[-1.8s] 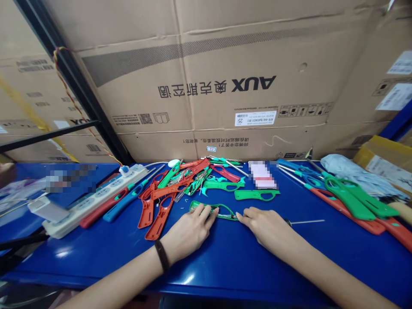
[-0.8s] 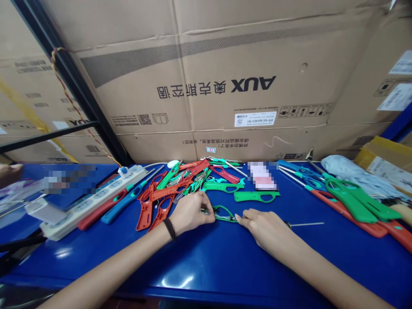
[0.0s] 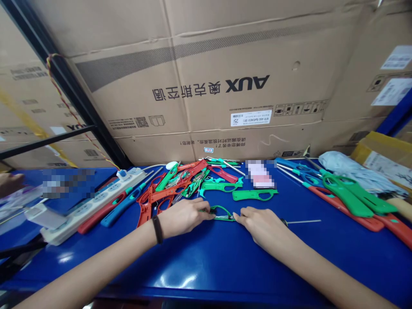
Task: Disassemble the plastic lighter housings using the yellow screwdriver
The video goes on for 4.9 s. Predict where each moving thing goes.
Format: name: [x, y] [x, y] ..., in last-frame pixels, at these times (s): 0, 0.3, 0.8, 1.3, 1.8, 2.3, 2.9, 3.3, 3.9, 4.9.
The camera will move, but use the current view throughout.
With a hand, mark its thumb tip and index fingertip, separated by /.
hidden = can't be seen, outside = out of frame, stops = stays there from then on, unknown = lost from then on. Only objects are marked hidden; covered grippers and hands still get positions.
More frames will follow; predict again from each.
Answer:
open green lighter housing with wires and nozzle: [217, 214] [215, 214] [214, 214] [212, 215] [212, 212] [213, 211] [213, 212] [212, 213] [215, 215] [227, 214]
yellow-handled screwdriver: [285, 222] [284, 221] [289, 223] [297, 230] [267, 224] [267, 222] [269, 222] [269, 219] [266, 212] [267, 212]
left hand: [206, 218]/[216, 219] [209, 225]/[216, 221] [206, 226]/[211, 220] [194, 218]/[199, 217] [203, 212]/[204, 210] [202, 212]/[203, 209] [200, 214]/[201, 211] [200, 217]/[197, 212] [201, 220]/[199, 213] [232, 216]/[231, 216]
right hand: [251, 222]/[236, 219] [250, 221]/[236, 218] [245, 221]/[234, 215] [242, 217]/[237, 218] [240, 218]/[234, 218] [239, 217]/[234, 218] [239, 218]/[234, 218] [243, 217]/[236, 216] [244, 221]/[240, 223] [243, 215]/[243, 217]

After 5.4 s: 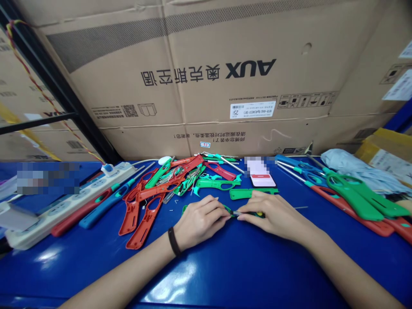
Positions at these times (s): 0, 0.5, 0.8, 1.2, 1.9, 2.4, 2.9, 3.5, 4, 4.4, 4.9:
open green lighter housing with wires and nozzle: [227, 211] [226, 208] [226, 211] [222, 215] [221, 215] [219, 210] [217, 213] [216, 214] [214, 210] [215, 213] [214, 214]
right hand: [241, 217]/[236, 214] [242, 214]/[237, 211] [241, 216]/[236, 213] [240, 216]/[234, 214] [239, 217]/[233, 215] [242, 215]/[236, 211] [241, 215]/[235, 212] [238, 215]/[232, 211] [237, 211]/[231, 208] [240, 211]/[230, 208] [239, 210]/[236, 211]

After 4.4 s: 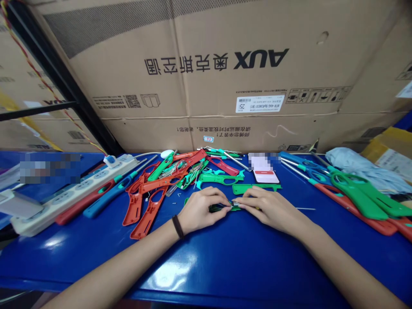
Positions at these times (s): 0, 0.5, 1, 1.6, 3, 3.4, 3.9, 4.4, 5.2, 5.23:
yellow-handled screwdriver: [274, 207] [266, 206] [267, 211] [268, 211] [283, 217] [289, 219] [291, 223] [291, 220] [280, 220] [279, 220]
left hand: [229, 209]/[232, 207] [230, 210]/[233, 209] [229, 213]/[231, 210] [230, 212]/[231, 210] [229, 212]/[232, 207] [229, 212]/[233, 209] [229, 212]/[234, 208] [229, 213]/[235, 207] [217, 211]/[223, 202] [217, 212]/[223, 202]
right hand: [243, 206]/[233, 203] [242, 205]/[238, 206] [242, 208]/[239, 208] [245, 209]/[238, 212] [247, 211]/[236, 212] [247, 211]/[235, 209] [251, 213]/[234, 209] [251, 214]/[235, 212] [241, 210]/[236, 211] [240, 210]/[236, 211]

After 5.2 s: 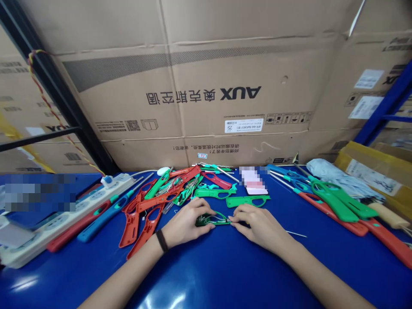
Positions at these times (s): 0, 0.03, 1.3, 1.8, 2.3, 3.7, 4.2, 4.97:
left hand: [213, 225]/[218, 215] [213, 225]/[219, 215] [220, 219]/[218, 221] [222, 220]/[221, 221] [218, 222]/[219, 223] [220, 224]/[223, 226] [218, 227]/[226, 227] [207, 223]/[214, 225]

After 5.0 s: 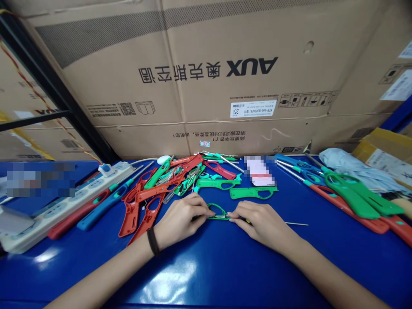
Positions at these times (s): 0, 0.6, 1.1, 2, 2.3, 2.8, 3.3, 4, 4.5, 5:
open green lighter housing with wires and nozzle: [212, 213] [205, 213] [206, 213] [206, 214] [206, 214] [207, 214] [205, 213] [210, 219] stops
yellow-handled screwdriver: [272, 221] [273, 222] [273, 222] [273, 223] [273, 222] [274, 224] [273, 224] [283, 221] [280, 218] [280, 214]
small teal trigger piece: [196, 189] [196, 189] [196, 189] [196, 189] [196, 189] [196, 189] [196, 189] [196, 189] [196, 189] [215, 202]
left hand: [208, 215]/[216, 217] [191, 215]/[192, 212] [188, 218]/[197, 214] [193, 217]/[198, 213] [192, 216]/[199, 217] [184, 230]/[202, 216] [189, 226]/[201, 216] [193, 225]/[198, 225] [183, 193]/[188, 192] [218, 201]/[220, 203]
right hand: [234, 218]/[233, 221] [235, 218]/[232, 220] [235, 218]/[232, 221] [235, 219]/[231, 220] [235, 220]/[232, 221] [234, 220]/[232, 222] [237, 220]/[231, 224] [245, 218]/[237, 221] [246, 211]/[239, 208] [243, 209]/[239, 207]

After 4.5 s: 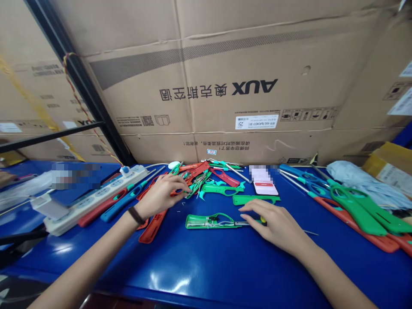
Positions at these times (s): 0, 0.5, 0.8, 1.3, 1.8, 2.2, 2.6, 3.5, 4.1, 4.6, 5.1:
yellow-handled screwdriver: [278, 225] [278, 221] [269, 209] [263, 212] [260, 215] [256, 217] [256, 217] [256, 218] [261, 219] stops
small teal trigger piece: [202, 194] [217, 204] [219, 201] [213, 208] [220, 213] stops
left hand: [190, 195]/[194, 195] [220, 205]/[222, 206] [223, 195]/[222, 200] [221, 219]/[219, 200] [210, 235]/[212, 214] [211, 232]/[213, 224] [217, 230]/[218, 225] [216, 227]/[222, 226] [216, 228]/[219, 224] stops
right hand: [246, 216]/[240, 213] [243, 213]/[240, 211] [222, 205]/[223, 201] [219, 213]/[216, 210] [231, 216]/[230, 217] [230, 218]/[227, 220] [230, 217]/[228, 218] [229, 218]/[229, 221] stops

